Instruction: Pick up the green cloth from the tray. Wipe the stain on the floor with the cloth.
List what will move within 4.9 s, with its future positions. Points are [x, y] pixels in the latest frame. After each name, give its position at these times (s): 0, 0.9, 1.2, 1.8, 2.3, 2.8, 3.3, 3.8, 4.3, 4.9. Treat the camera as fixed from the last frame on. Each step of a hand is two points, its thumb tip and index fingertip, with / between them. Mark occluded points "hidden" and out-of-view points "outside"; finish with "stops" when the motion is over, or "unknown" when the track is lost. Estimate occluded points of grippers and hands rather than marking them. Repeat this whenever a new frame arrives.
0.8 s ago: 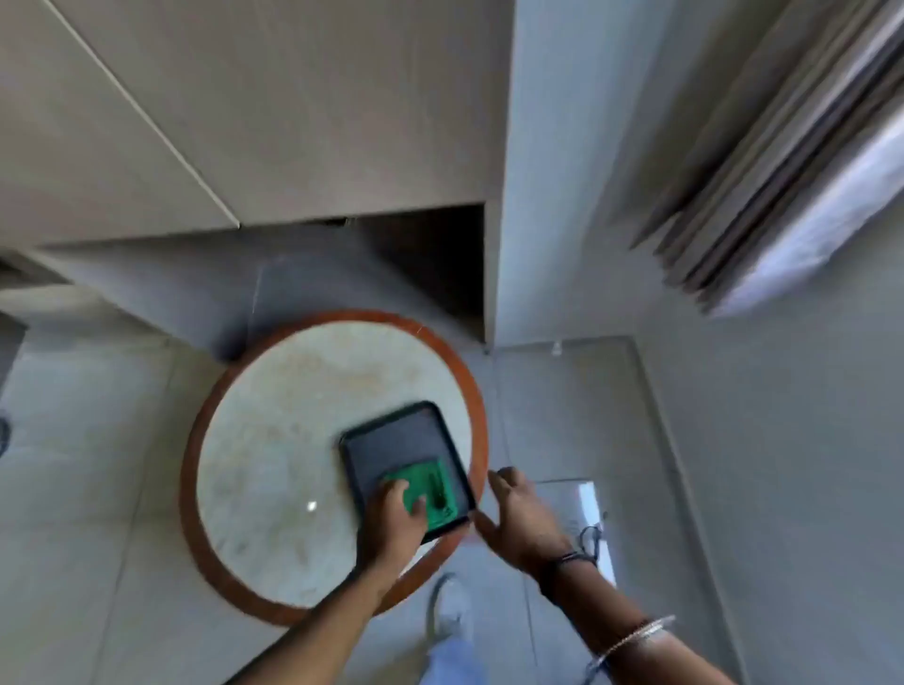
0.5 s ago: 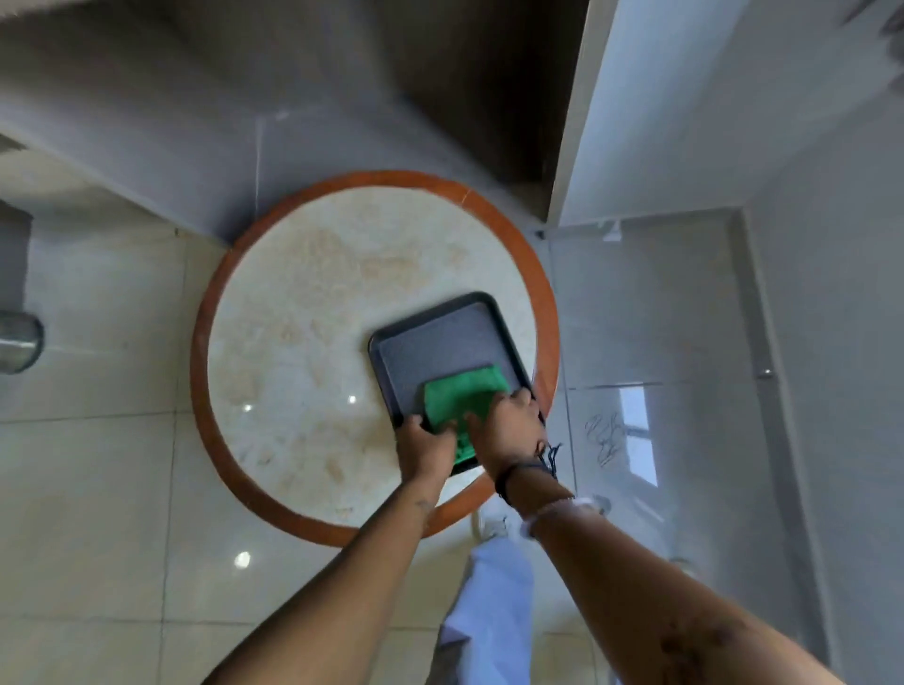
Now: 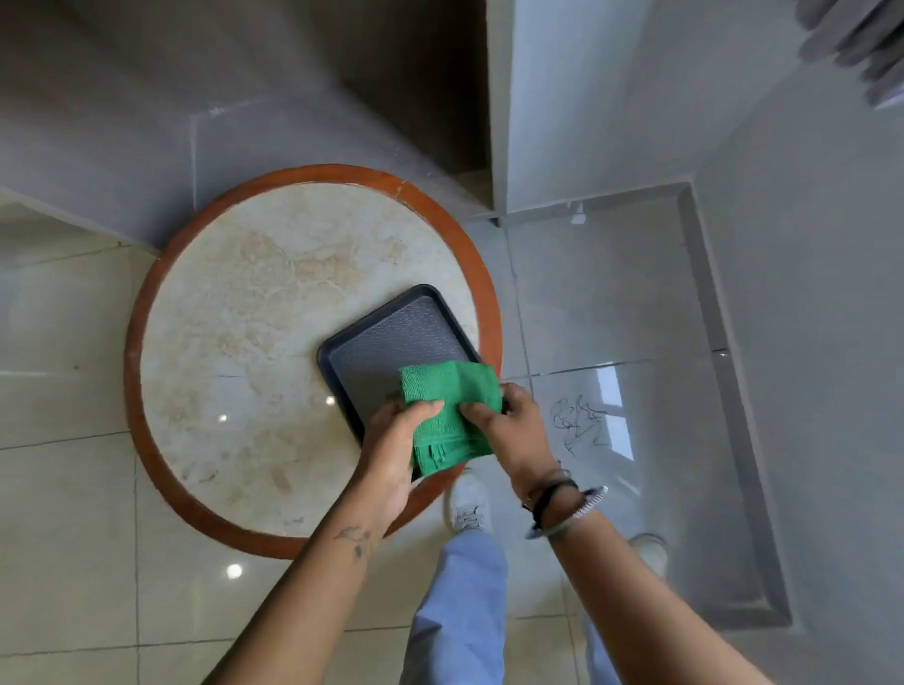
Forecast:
green cloth: [451, 412] [601, 450] [605, 438] [612, 453] [625, 419] [575, 406] [571, 421] [604, 437] [631, 432] [635, 475]
left hand: [443, 406]/[446, 394] [548, 458]/[529, 411] [538, 470]/[525, 412] [537, 468]/[525, 411] [538, 467]/[525, 410] [537, 467]/[526, 410] [536, 467]/[525, 410] [536, 468]/[524, 409] [535, 466]/[526, 410] [593, 461]/[562, 441]
right hand: [465, 407]/[481, 410] [583, 470]/[602, 452] [570, 458]/[598, 439] [591, 476]/[610, 456] [585, 434]/[610, 418] [556, 433]/[572, 409] [573, 444]/[576, 419] [600, 457]/[605, 439] [612, 446]/[626, 430] [642, 477]/[639, 471]

